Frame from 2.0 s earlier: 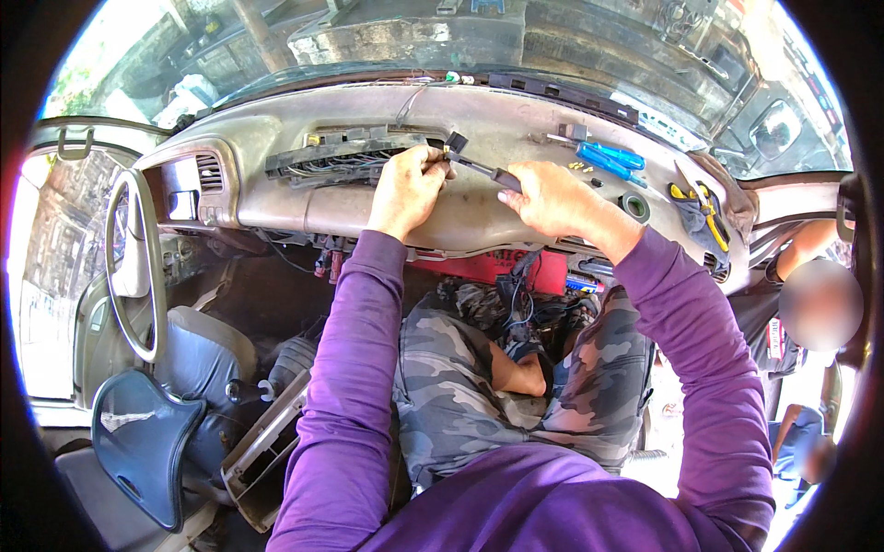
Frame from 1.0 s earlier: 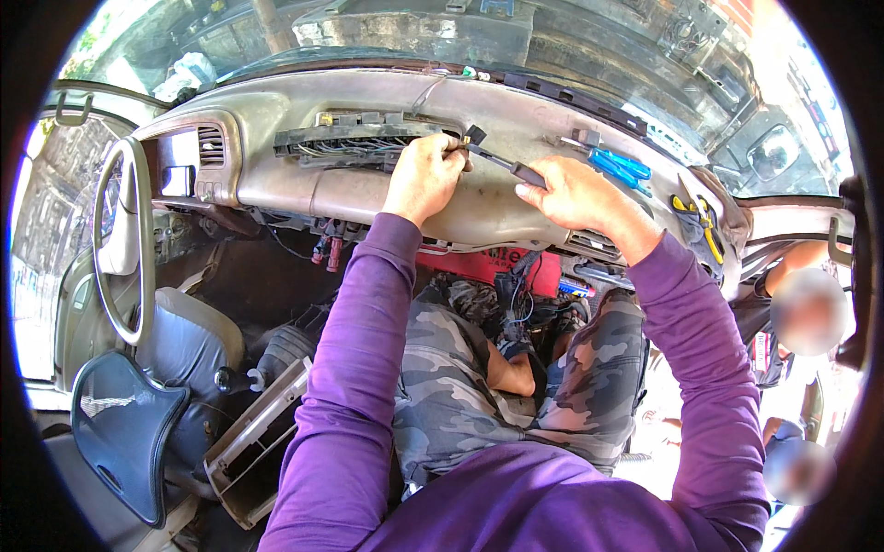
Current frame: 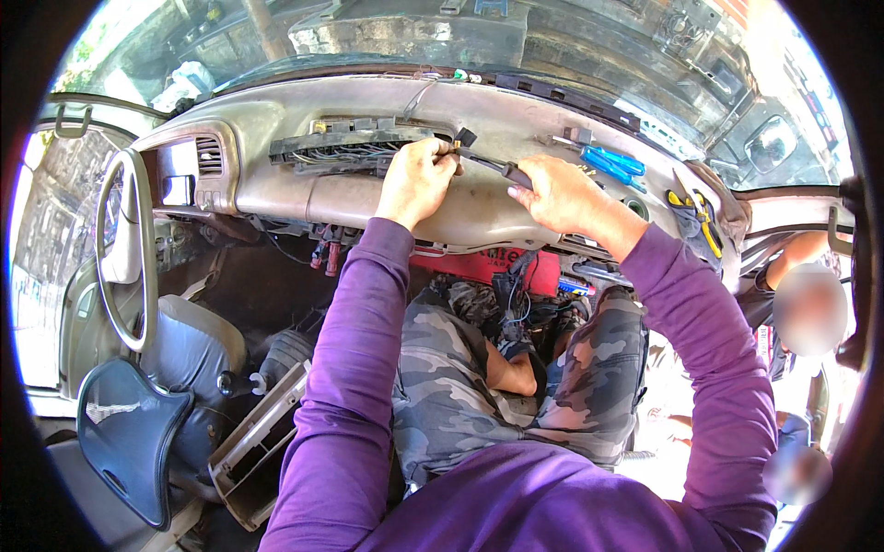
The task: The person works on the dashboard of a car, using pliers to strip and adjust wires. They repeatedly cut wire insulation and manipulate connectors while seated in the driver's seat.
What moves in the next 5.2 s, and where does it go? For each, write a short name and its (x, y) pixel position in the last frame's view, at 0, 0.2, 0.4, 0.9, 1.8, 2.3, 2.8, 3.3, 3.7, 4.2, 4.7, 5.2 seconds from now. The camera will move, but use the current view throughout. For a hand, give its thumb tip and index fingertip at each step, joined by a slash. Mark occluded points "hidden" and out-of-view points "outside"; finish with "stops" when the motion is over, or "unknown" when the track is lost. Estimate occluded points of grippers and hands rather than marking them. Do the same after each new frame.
right hand: (515, 193)/(526, 181) (518, 197)/(529, 183) (519, 198)/(529, 183) (518, 196)/(529, 181) (538, 191)/(530, 168) (540, 189)/(531, 166) (537, 186)/(533, 169) (535, 200)/(533, 184) (527, 202)/(527, 189) (521, 200)/(525, 189) stops

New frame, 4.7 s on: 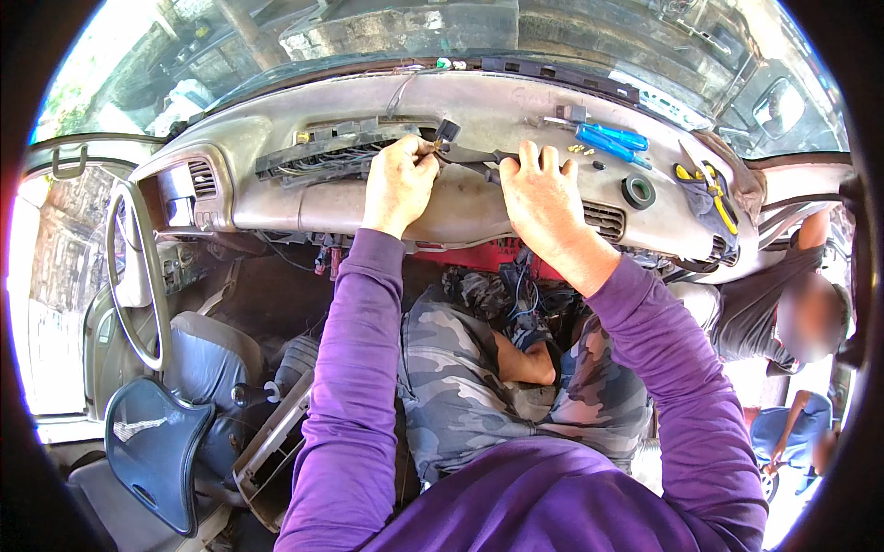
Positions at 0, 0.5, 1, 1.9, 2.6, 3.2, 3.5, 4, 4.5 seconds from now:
right hand: (517, 188)/(521, 177) (514, 192)/(519, 180) (510, 209)/(518, 187) (506, 227)/(513, 202) (504, 212)/(510, 195) (515, 198)/(517, 182) (515, 201)/(516, 186) (518, 201)/(518, 183) (518, 193)/(518, 178)

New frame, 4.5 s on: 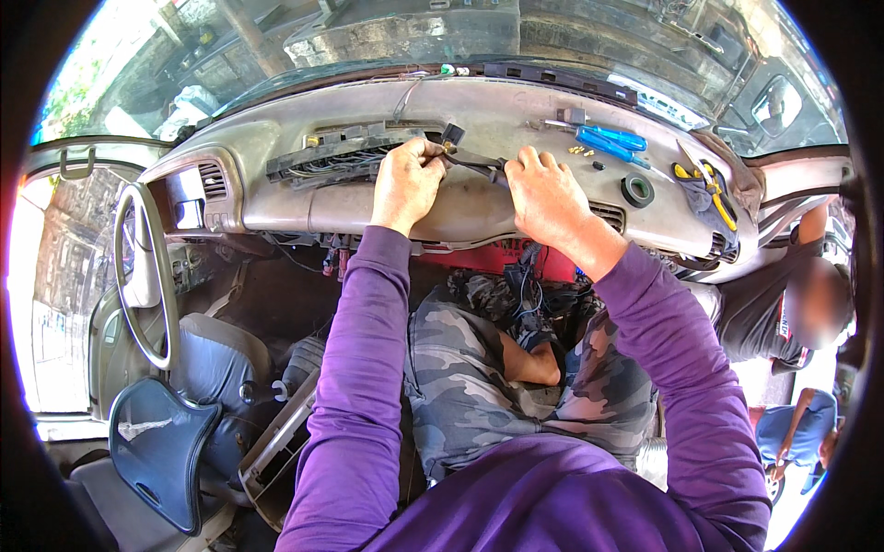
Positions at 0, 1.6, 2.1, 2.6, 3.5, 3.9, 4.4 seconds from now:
dark-handled long-nose pliers: (500, 171) (526, 162) (526, 162) (526, 162) (522, 154) (530, 157) (503, 164)

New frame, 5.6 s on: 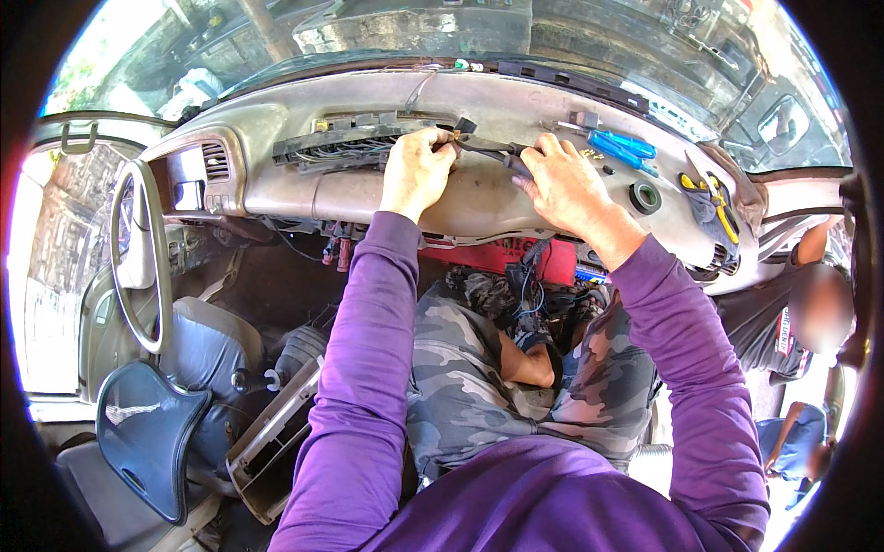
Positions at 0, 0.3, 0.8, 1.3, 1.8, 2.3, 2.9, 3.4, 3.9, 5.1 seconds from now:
dark-handled long-nose pliers: (515, 159) (516, 161) (516, 162) (515, 162) (515, 162) (517, 163) (518, 164) (543, 153) (567, 158) (567, 158)
left hand: (452, 147)/(455, 146) (450, 147)/(454, 147) (450, 148)/(452, 146) (449, 148)/(454, 147) (450, 150)/(454, 148) (449, 151)/(453, 148) (451, 151)/(453, 147) (446, 143)/(439, 141) (439, 145)/(435, 136) (434, 147)/(436, 142)
right hand: (522, 181)/(529, 161) (522, 182)/(529, 163) (520, 182)/(526, 164) (523, 184)/(528, 165) (521, 183)/(529, 166) (521, 183)/(529, 167) (525, 183)/(529, 166) (543, 175)/(558, 161) (470, 144)/(457, 120) (458, 150)/(458, 126)

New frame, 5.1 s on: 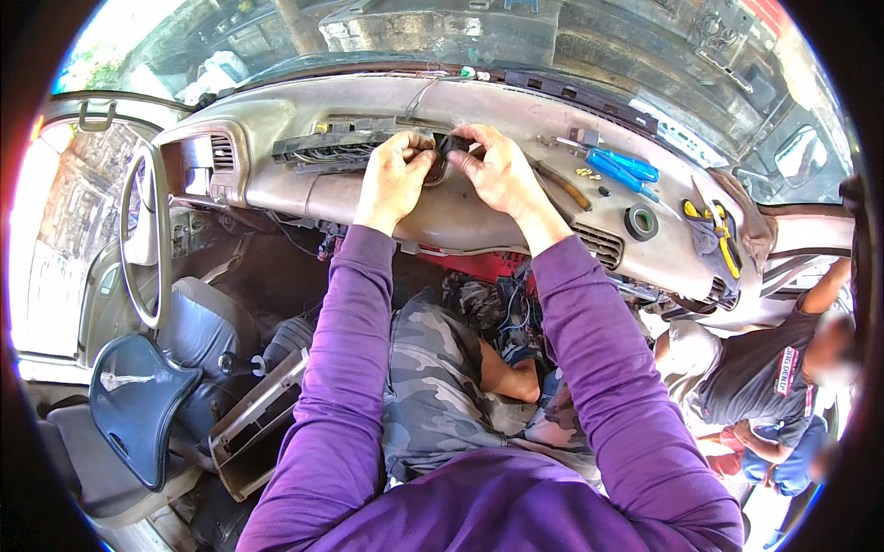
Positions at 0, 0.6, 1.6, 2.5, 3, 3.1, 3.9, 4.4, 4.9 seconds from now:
left hand: (430, 155)/(433, 150) (439, 147)/(438, 142) (438, 138)/(437, 145) (448, 151)/(445, 149) (448, 152)/(444, 149) (449, 153)/(444, 149) (437, 151)/(429, 129) (414, 143)/(404, 128) (423, 157)/(417, 149)
right hand: (454, 159)/(456, 135) (465, 121)/(468, 141) (470, 135)/(460, 126) (468, 126)/(460, 125) (464, 135)/(457, 129) (462, 137)/(457, 130) (458, 136)/(457, 140) (466, 135)/(459, 128) (470, 152)/(467, 140)

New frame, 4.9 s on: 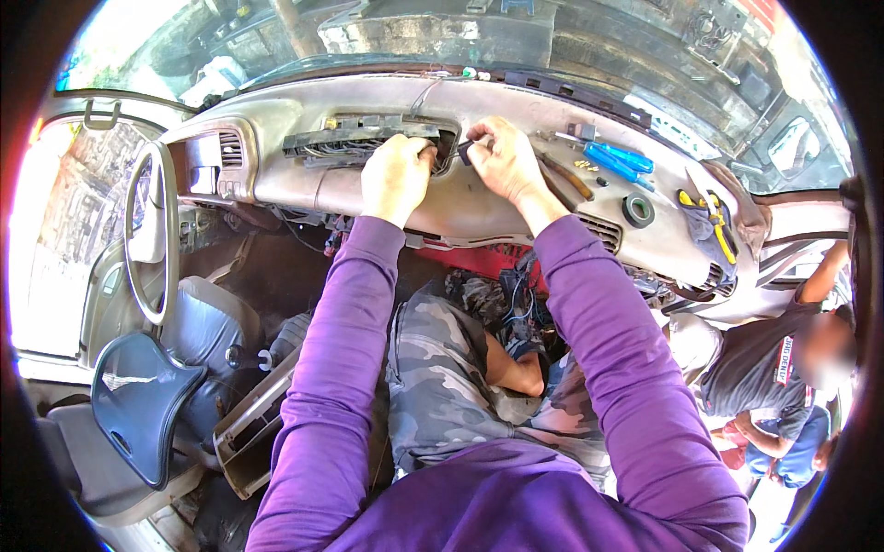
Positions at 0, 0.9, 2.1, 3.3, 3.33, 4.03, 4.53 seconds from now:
dark-handled long-nose pliers: (554, 172) (545, 158) (504, 161) (499, 166) (499, 165) (496, 147) (491, 152)
small black connector with wires: (466, 150) (479, 139) (476, 138) (479, 137) stops
left hand: (430, 152)/(424, 145) (458, 145)/(463, 138) (454, 149)/(452, 140) (470, 148)/(460, 153) (470, 146)/(462, 152) (472, 128)/(465, 152) (478, 130)/(456, 151)
right hand: (475, 148)/(472, 136) (549, 174)/(574, 164) (524, 184)/(536, 169) (510, 186)/(523, 173) (512, 183)/(524, 170) (502, 163)/(524, 164) (493, 165)/(520, 176)

